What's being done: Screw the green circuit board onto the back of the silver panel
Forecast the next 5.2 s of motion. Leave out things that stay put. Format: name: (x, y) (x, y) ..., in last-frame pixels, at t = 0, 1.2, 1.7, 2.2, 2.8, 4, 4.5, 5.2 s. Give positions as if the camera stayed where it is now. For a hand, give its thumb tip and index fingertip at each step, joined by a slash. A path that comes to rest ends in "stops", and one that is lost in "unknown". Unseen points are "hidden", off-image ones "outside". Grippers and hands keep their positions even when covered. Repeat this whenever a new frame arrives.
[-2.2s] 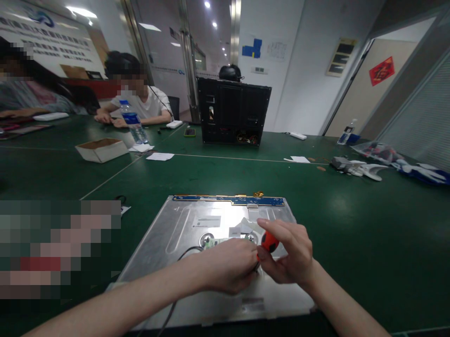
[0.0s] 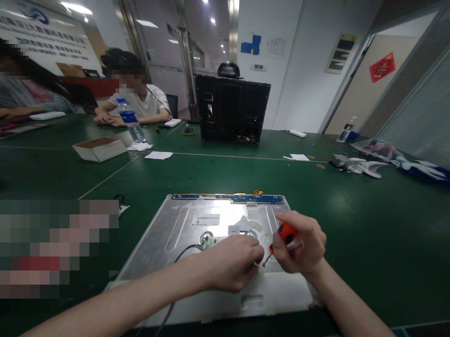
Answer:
orange and black screwdriver: (281, 238) (281, 236) (278, 236) (276, 240) (274, 245) (269, 246) stops
right hand: (216, 238)/(211, 223) (213, 234)/(209, 221) (214, 236)/(211, 223) (213, 240)/(210, 225) (210, 245)/(206, 233) (200, 251)/(196, 233) stops

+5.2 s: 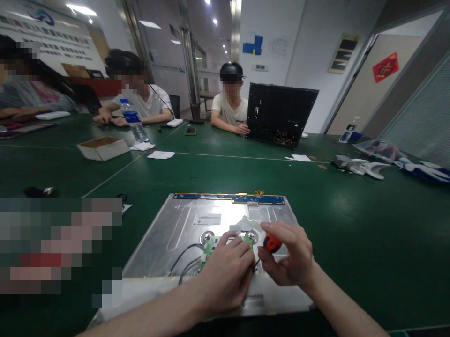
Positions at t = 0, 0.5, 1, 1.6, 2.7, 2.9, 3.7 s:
right hand: (201, 250)/(195, 233) (202, 249)/(197, 228) (192, 251)/(195, 228) (196, 254)/(199, 232) (203, 250)/(198, 228) (202, 251)/(197, 231) (207, 251)/(212, 232)

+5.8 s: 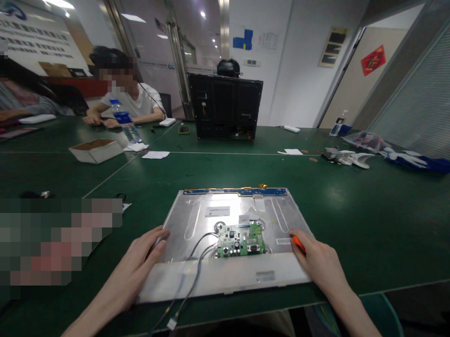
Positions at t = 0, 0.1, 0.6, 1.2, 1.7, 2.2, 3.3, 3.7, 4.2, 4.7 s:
orange and black screwdriver: (298, 243) (311, 241) (323, 219) (332, 213) (348, 206) (360, 224) hidden (327, 201) (343, 202) (356, 212)
silver display panel: (230, 235) (244, 234) (293, 228) (308, 221) (322, 216) (322, 214) (328, 208) (336, 206) (342, 203) (343, 202)
green circuit board: (240, 241) (254, 238) (302, 233) (316, 226) (328, 219) (327, 218) (333, 213) (334, 214) (340, 205) (342, 205)
left hand: (97, 246)/(105, 237) (113, 249)/(120, 237) (171, 263)/(173, 236) (194, 256)/(193, 232) (216, 247)/(210, 225) (218, 245)/(213, 222) (236, 241)/(227, 219) (251, 241)/(240, 219) (262, 236)/(250, 217) (265, 237)/(253, 216)
right hand: (232, 246)/(225, 240) (244, 245)/(237, 238) (246, 220)/(250, 227) (260, 219)/(261, 222) (275, 211)/(278, 216) (282, 227)/(287, 232) unknown

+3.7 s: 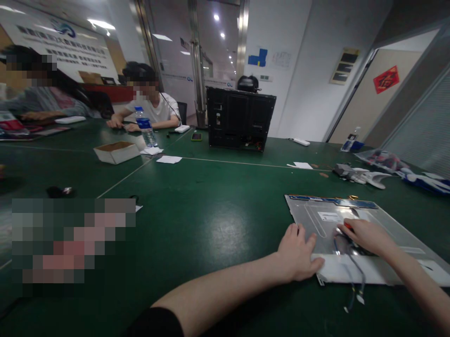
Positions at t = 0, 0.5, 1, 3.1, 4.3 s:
orange and black screwdriver: (348, 227) (367, 231) (383, 244) (372, 226) (271, 289)
silver display panel: (359, 235) (367, 233) (368, 231) (381, 213) (307, 251)
green circuit board: (357, 243) (364, 234) (367, 235) hidden (316, 256)
left hand: (261, 264)/(249, 237) (273, 260)/(260, 236) (276, 260)/(263, 236) (238, 312)/(236, 294) (205, 249)/(205, 228)
right hand: (273, 228)/(281, 237) (287, 237)/(291, 240) (306, 247)/(307, 254) (314, 230)/(315, 239) (202, 287)/(202, 282)

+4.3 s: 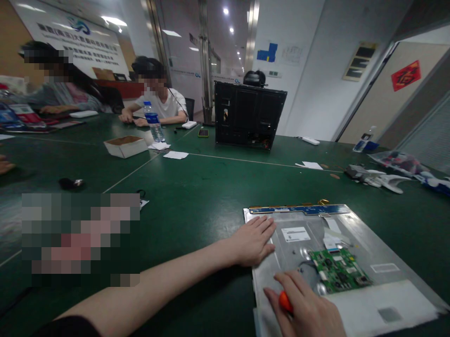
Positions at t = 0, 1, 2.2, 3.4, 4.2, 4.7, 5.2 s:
orange and black screwdriver: (285, 301) (314, 289) (281, 264) (227, 231) (275, 244) (235, 228) (251, 239)
silver display panel: (327, 263) (236, 263) (231, 265) stops
green circuit board: (339, 270) (244, 270) (238, 274) stops
left hand: (212, 251)/(212, 229) (132, 234)/(141, 219) (144, 245)/(144, 248) (151, 233)/(153, 236) (138, 271)/(136, 272) (150, 232)/(151, 235) (150, 237)/(152, 237)
right hand: (209, 293)/(208, 287) (243, 279)/(244, 268) (213, 268)/(203, 265) (163, 234)/(162, 233) (208, 251)/(207, 253) (172, 232)/(167, 231) (187, 237)/(182, 237)

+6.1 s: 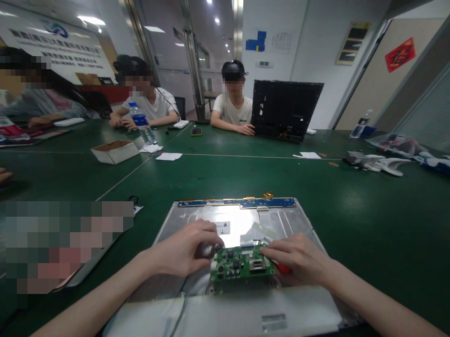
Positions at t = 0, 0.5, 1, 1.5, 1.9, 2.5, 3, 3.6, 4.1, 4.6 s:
orange and black screwdriver: (283, 268) (282, 258) (287, 248) (278, 259) (277, 256) (275, 255) (280, 252) (319, 231) (296, 228) (295, 226)
green circuit board: (242, 264) (239, 248) (240, 269) stops
left hand: (147, 265)/(159, 256) (153, 250)/(160, 251) (152, 260)/(160, 252) (154, 269)/(159, 255) (153, 269)/(158, 257) (153, 269)/(158, 257) (152, 270)/(158, 256) (146, 229)/(149, 230) (148, 232)/(150, 237) (156, 246)/(157, 254)
right hand: (209, 269)/(196, 256) (207, 258)/(197, 252) (208, 258)/(201, 245) (205, 295)/(191, 251) (206, 293)/(191, 250) (205, 294)/(191, 251) (205, 287)/(193, 247) (262, 211)/(244, 219) (230, 207)/(224, 220) (230, 206)/(224, 219)

